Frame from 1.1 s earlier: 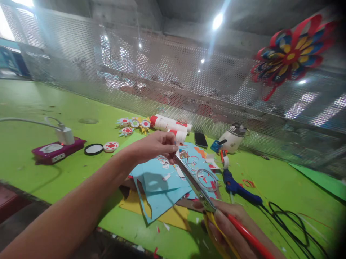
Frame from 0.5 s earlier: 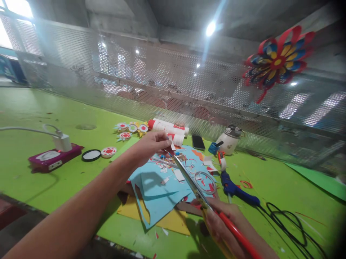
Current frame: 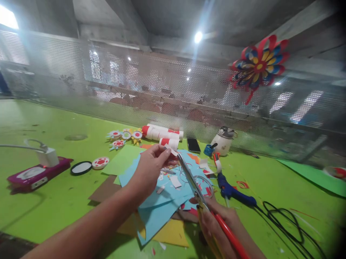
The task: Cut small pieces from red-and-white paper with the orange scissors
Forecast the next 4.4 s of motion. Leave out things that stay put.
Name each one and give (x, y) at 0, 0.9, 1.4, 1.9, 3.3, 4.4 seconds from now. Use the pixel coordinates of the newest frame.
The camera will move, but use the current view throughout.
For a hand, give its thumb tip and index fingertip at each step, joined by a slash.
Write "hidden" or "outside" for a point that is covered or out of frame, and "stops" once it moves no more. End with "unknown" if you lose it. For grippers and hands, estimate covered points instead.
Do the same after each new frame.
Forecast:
right hand: (201, 207)/(190, 208) (201, 209)/(187, 210) (201, 209)/(187, 213) (203, 209)/(186, 212) (199, 215)/(186, 215) (199, 216)/(186, 211)

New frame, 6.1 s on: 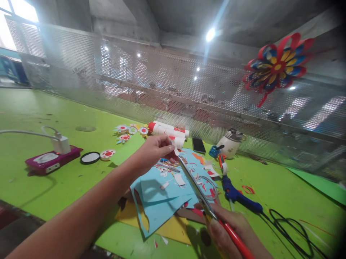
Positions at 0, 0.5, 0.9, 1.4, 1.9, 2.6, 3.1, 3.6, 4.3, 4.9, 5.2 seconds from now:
large scissors with orange and yellow handles: (208, 208) (208, 208) (208, 209) (208, 209) (208, 209) (209, 209) (204, 217) (209, 205) stops
right hand: (209, 218)/(191, 214) (209, 220)/(192, 212) (207, 218)/(192, 214) (207, 220)/(192, 215) (207, 220)/(193, 216) (206, 218)/(192, 217) (203, 236)/(187, 224) (209, 214)/(194, 210) stops

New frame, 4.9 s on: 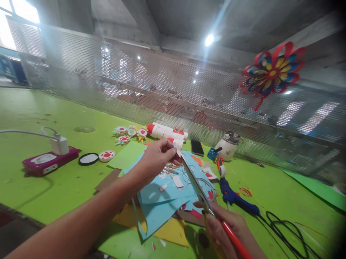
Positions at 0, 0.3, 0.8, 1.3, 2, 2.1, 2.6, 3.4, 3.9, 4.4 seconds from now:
right hand: (207, 213)/(193, 210) (206, 213)/(192, 211) (205, 215)/(191, 212) (207, 216)/(190, 212) (211, 219)/(193, 212) (211, 219)/(192, 213) (206, 216)/(192, 218) (208, 215)/(192, 210) (208, 216)/(193, 214) (208, 214)/(193, 209)

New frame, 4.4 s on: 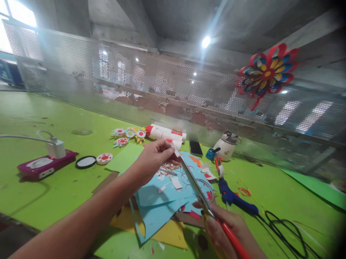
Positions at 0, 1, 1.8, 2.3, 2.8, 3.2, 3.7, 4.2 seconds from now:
right hand: (205, 215)/(191, 211) (205, 217)/(188, 216) (201, 218)/(188, 215) (204, 216)/(188, 210) (206, 219)/(190, 219) (204, 220)/(191, 218) (205, 221)/(191, 218) (202, 217)/(190, 213)

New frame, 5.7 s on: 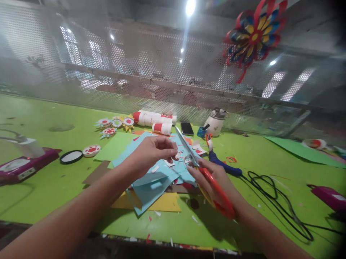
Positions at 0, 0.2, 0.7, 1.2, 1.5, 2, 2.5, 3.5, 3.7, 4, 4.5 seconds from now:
large scissors with orange and yellow handles: (195, 162) (201, 155) (197, 150) (201, 152) (199, 152) (202, 153) (204, 154) stops
small red-and-white paper piece: (176, 155) (179, 158) (183, 160) (185, 159) (187, 162) (185, 160) (187, 162) (186, 163) (186, 162) (186, 163) (182, 156)
left hand: (179, 153)/(177, 153) (182, 155)/(177, 156) (186, 159)/(181, 160) (186, 158)/(180, 159) (188, 161)/(182, 162) (187, 159)/(181, 160) (189, 160)/(182, 161) (189, 161)/(183, 163) (189, 160)/(183, 162) (187, 158)/(182, 161) (185, 154)/(179, 157)
right hand: (189, 169)/(187, 169) (192, 166)/(192, 160) (188, 167)/(187, 153) (191, 167)/(189, 155) (188, 166)/(187, 155) (192, 168)/(189, 155) stops

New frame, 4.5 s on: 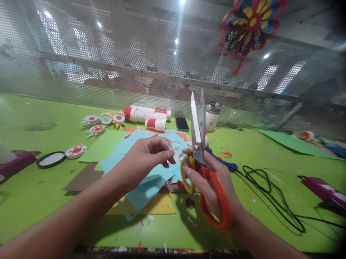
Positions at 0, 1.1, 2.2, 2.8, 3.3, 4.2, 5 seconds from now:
large scissors with orange and yellow handles: (198, 153) (200, 154) (201, 153) (200, 154) (199, 156) (191, 160) (190, 178)
small red-and-white paper piece: (175, 155) (179, 163) (180, 164) (179, 166) (179, 167) (170, 150) (151, 135)
left hand: (178, 153)/(172, 156) (183, 159)/(176, 162) (184, 162)/(177, 164) (181, 164)/(176, 165) (183, 164)/(177, 165) (171, 147)/(167, 149) (155, 131)/(149, 136)
right hand: (186, 168)/(185, 154) (185, 169)/(184, 154) (188, 170)/(185, 154) (186, 172)/(183, 156) (184, 172)/(182, 155) (186, 168)/(178, 165) (195, 193)/(180, 187)

